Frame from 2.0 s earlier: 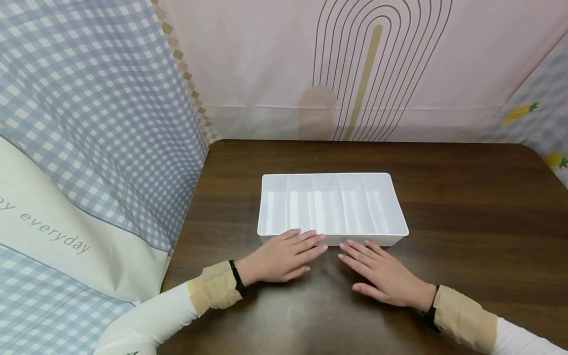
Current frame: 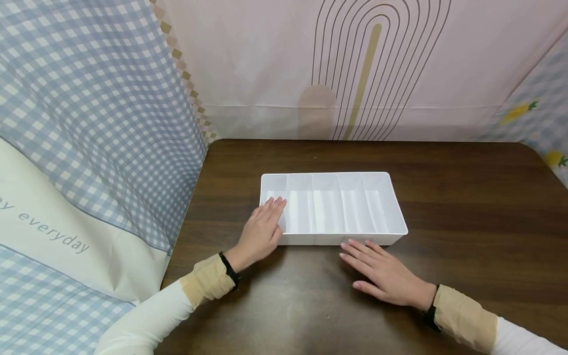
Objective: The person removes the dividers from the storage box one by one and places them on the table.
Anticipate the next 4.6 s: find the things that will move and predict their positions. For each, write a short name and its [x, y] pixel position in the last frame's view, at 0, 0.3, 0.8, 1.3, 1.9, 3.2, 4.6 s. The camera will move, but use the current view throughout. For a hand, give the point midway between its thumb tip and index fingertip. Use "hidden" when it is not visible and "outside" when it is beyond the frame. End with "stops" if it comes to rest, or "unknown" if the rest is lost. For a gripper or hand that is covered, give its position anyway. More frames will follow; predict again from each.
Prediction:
left hand: [284, 212] [282, 209] [278, 205] [273, 202] [266, 199] stops

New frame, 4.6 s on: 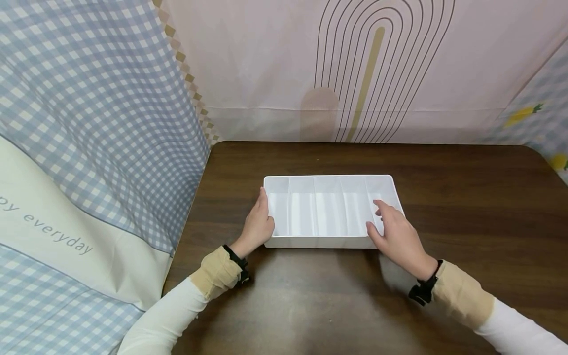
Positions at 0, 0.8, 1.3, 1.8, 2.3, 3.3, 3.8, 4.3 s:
right hand: [373, 213] [371, 211] [371, 213] [372, 222] [372, 224] [376, 225] stops

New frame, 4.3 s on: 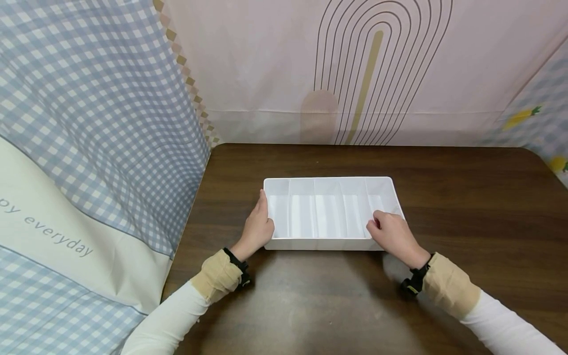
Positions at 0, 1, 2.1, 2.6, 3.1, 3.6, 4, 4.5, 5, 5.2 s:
white plastic divider: [369, 206] [370, 205] [368, 202] [368, 202] [369, 201] [371, 200] [372, 200] [374, 199] stops
right hand: [377, 226] [380, 222] [383, 220] [384, 218] [385, 217] [388, 215] [389, 215] [392, 213] stops

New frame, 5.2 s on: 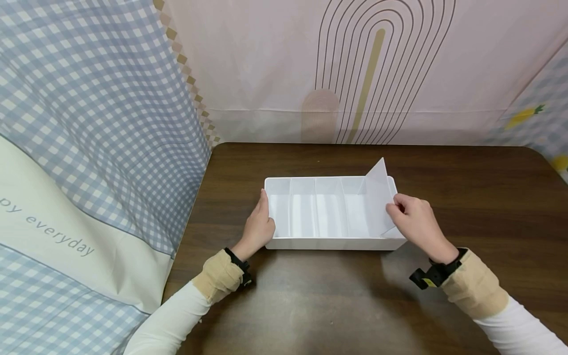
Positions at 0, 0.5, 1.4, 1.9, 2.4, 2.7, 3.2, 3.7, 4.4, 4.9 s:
white plastic divider: [379, 196] [380, 193] [388, 186] [395, 182] [404, 182] [409, 183] [420, 183] [425, 186] [425, 194] [424, 200]
right hand: [396, 210] [397, 207] [406, 197] [415, 194] [424, 195] [429, 196] [440, 196] [444, 199] [444, 203] [442, 207]

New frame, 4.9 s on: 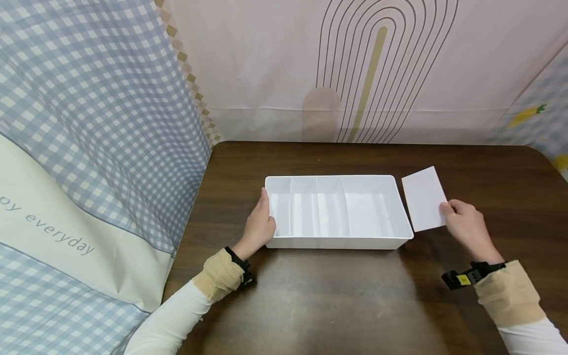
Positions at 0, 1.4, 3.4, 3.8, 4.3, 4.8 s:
white plastic divider: [425, 199] [426, 210] [427, 215] stops
right hand: [443, 207] [443, 216] [445, 231] [445, 233] [444, 236] unknown

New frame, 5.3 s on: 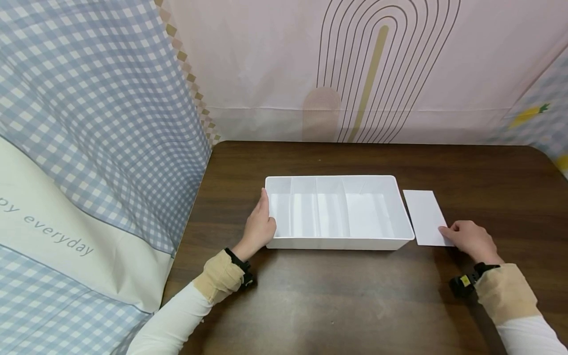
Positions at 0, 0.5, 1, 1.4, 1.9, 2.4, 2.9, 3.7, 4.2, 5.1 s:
right hand: [445, 236] [446, 236] [447, 237] [448, 235] [445, 228] [441, 224] [439, 217] [432, 212] [429, 211] [412, 210]

